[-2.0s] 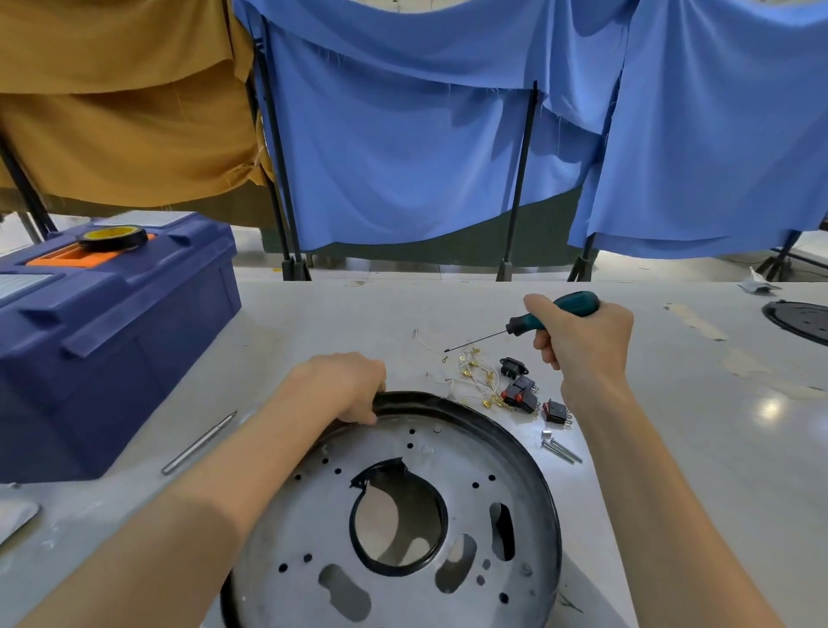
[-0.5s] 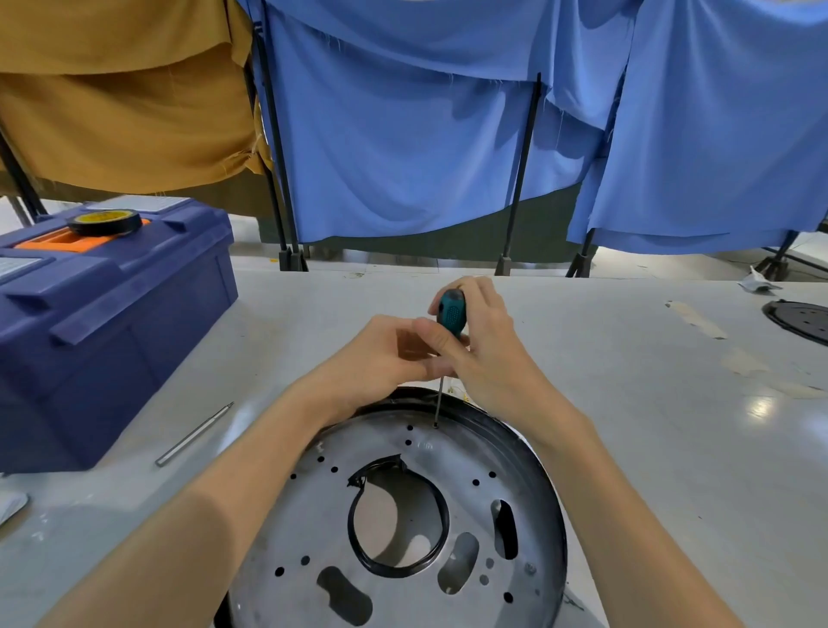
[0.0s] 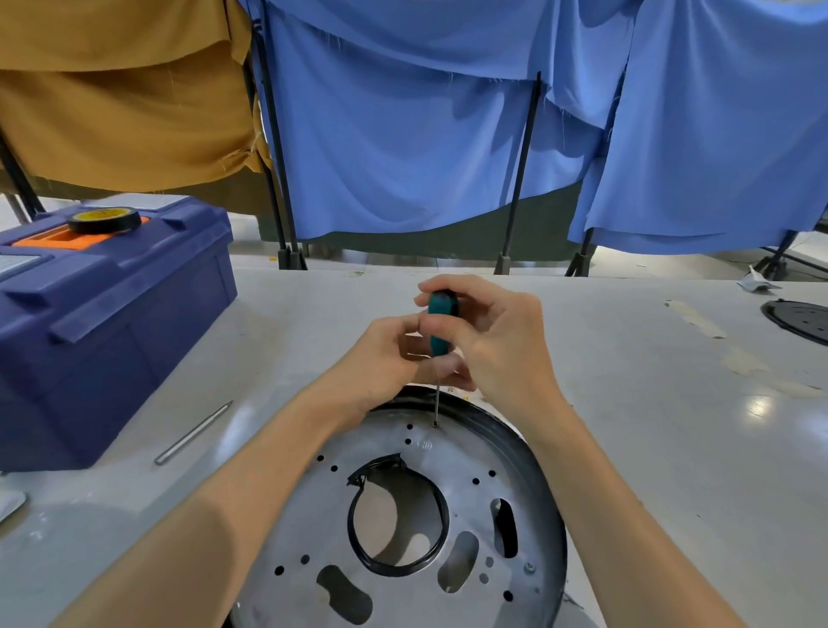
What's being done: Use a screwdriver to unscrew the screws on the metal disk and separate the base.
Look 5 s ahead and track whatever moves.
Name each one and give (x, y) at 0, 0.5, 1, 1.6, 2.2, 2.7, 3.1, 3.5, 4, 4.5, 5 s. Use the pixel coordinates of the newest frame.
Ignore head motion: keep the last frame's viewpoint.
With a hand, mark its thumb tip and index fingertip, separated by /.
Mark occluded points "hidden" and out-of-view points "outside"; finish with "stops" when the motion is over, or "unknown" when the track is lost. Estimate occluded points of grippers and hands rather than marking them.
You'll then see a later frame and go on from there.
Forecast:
left hand: (460, 355)/(469, 337) (442, 355)/(465, 346) (445, 365)/(457, 356) (454, 355)/(466, 339) (445, 367)/(446, 362) (459, 371)/(452, 354) (461, 363)/(469, 353) (461, 368)/(467, 346) (450, 362)/(460, 349) (467, 371)/(463, 335) (449, 357)/(459, 352)
right hand: (427, 319)/(422, 290) (451, 313)/(430, 283) (414, 323)/(417, 290) (450, 315)/(428, 277) (415, 321)/(417, 287) (442, 315)/(429, 277) (419, 323)/(420, 284) (426, 317)/(421, 278) (442, 309)/(425, 282) (421, 314)/(418, 283) (445, 302)/(430, 281)

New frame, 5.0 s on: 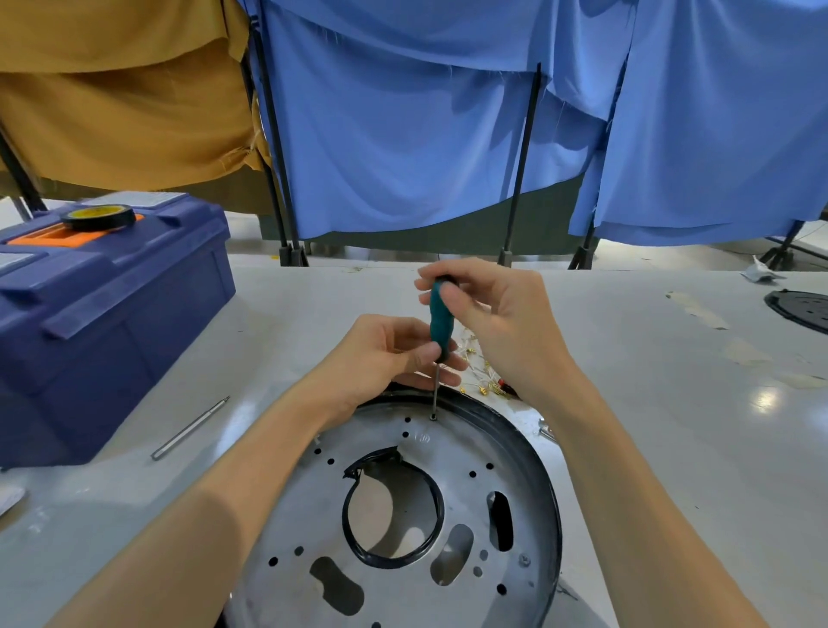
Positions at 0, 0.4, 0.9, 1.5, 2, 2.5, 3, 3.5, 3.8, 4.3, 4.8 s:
left hand: (442, 350)/(451, 344) (450, 362)/(451, 342) (440, 353)/(454, 347) (440, 354)/(455, 344) (447, 358)/(447, 347) (442, 353)/(454, 348) (448, 352)/(457, 334) (452, 357)/(456, 338) (455, 362)/(457, 340) (438, 350)/(447, 346) (450, 386)/(438, 352)
right hand: (435, 293)/(419, 272) (404, 310)/(403, 283) (444, 298)/(422, 267) (442, 297)/(421, 260) (413, 306)/(414, 279) (431, 297)/(421, 274) (430, 300)/(419, 262) (409, 306)/(407, 271) (410, 309)/(409, 279) (431, 305)/(417, 271) (427, 297)/(427, 270)

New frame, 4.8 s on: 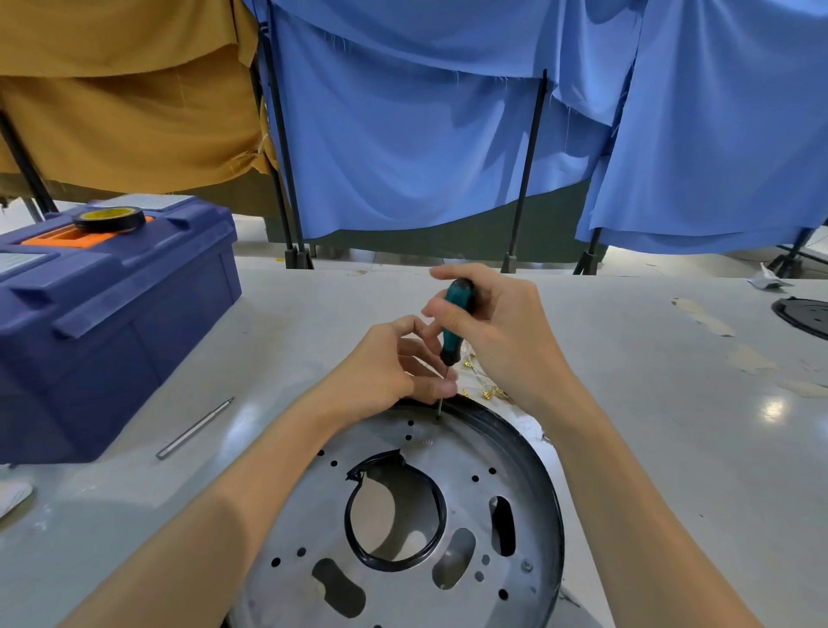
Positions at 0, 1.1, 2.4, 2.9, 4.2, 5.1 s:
teal-handled screwdriver: (453, 339) (489, 386) (497, 385) (497, 387) (603, 433) (497, 372)
perforated metal disk: (393, 524) (392, 521) (393, 520) (393, 520) (389, 519) (398, 509)
left hand: (454, 390)/(442, 355) (419, 397)/(439, 400) (437, 400)/(442, 396) (438, 407)/(444, 394) (421, 410)/(405, 411) (411, 395)/(403, 376)
right hand: (432, 300)/(432, 274) (472, 408)/(472, 405) (470, 411)/(479, 408) (465, 412)/(480, 411) (555, 465)/(563, 445) (429, 377)/(459, 385)

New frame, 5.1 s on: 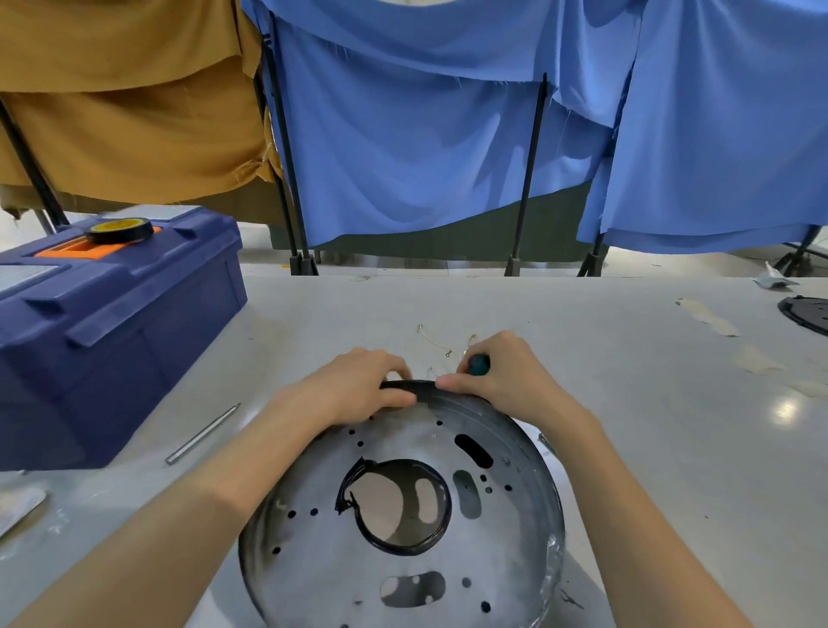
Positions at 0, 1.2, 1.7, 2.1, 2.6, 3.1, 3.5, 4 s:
teal-handled screwdriver: (498, 375) (500, 359) (488, 361) (457, 344) (445, 343) stops
left hand: (413, 399)/(406, 380) (433, 413)/(433, 404) (434, 413)/(432, 403) (461, 370)/(474, 348) (451, 355)/(449, 352) (460, 362)/(466, 351) (465, 379)/(465, 358) (461, 352)/(471, 343)
right hand: (431, 381)/(461, 389) (511, 286)/(519, 322) (496, 279)/(493, 328) (469, 273)/(451, 295) (427, 310)/(430, 277) (422, 310)/(425, 274) (424, 313)/(422, 272) (431, 309)/(430, 270)

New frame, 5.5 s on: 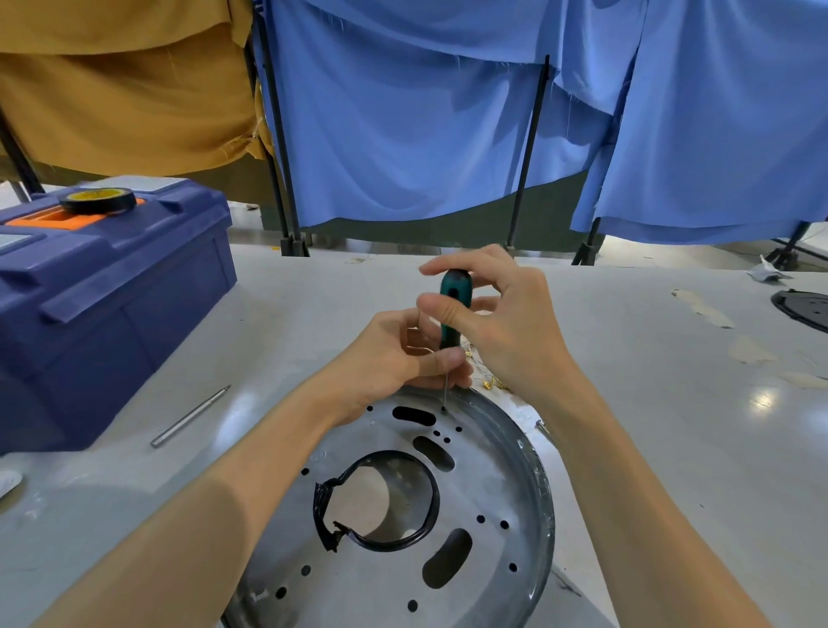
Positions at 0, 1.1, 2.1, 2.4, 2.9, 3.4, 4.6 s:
teal-handled screwdriver: (450, 333) (449, 332) (453, 326) (445, 327) (454, 329) (456, 326) (500, 377)
left hand: (458, 352)/(452, 347) (460, 344)/(456, 339) (458, 333)/(475, 323) (468, 343)/(471, 324) (470, 353)/(472, 326) (452, 339)/(468, 330) (430, 388)/(447, 398)
right hand: (418, 295)/(420, 262) (423, 290)/(425, 264) (448, 286)/(433, 259) (448, 284)/(431, 258) (425, 295)/(425, 260) (447, 285)/(436, 251) (480, 402)/(475, 394)

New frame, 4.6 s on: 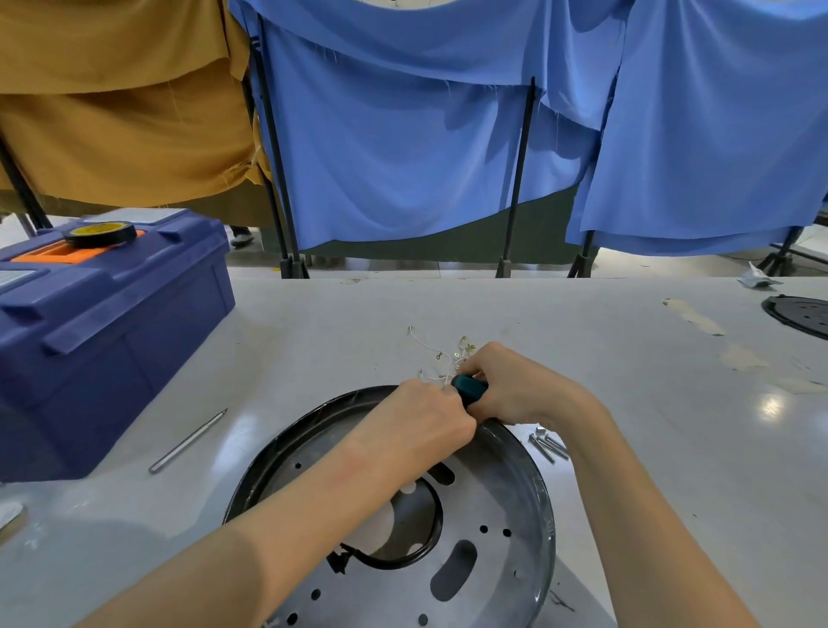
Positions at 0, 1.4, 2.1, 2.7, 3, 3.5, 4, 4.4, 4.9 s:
teal-handled screwdriver: (489, 392) (538, 366) (529, 381) (528, 379) (522, 380) (500, 402) (483, 420) (487, 407) (500, 398)
perforated metal disk: (388, 522) (389, 524) (390, 482) (320, 329) (303, 351) (318, 355) stops
black plastic base ring: (388, 531) (381, 531) (381, 531) (381, 531) (381, 531) (381, 531) (381, 528) (382, 523) (371, 503)
left hand: (421, 406)/(439, 415) (433, 367)/(429, 355) (384, 341)/(373, 355) (262, 380)/(253, 361) (255, 385)/(246, 382) (270, 375)/(257, 399) (352, 361)/(337, 367) (409, 420)/(387, 417) (384, 377)/(368, 387)
right hand: (471, 418)/(466, 410) (502, 397)/(507, 384) (514, 399)/(515, 407) (482, 396)/(505, 396) (477, 396)/(501, 395) (441, 427)/(481, 424) (466, 448)/(477, 441) (461, 431)/(481, 425) (452, 426)/(457, 407)

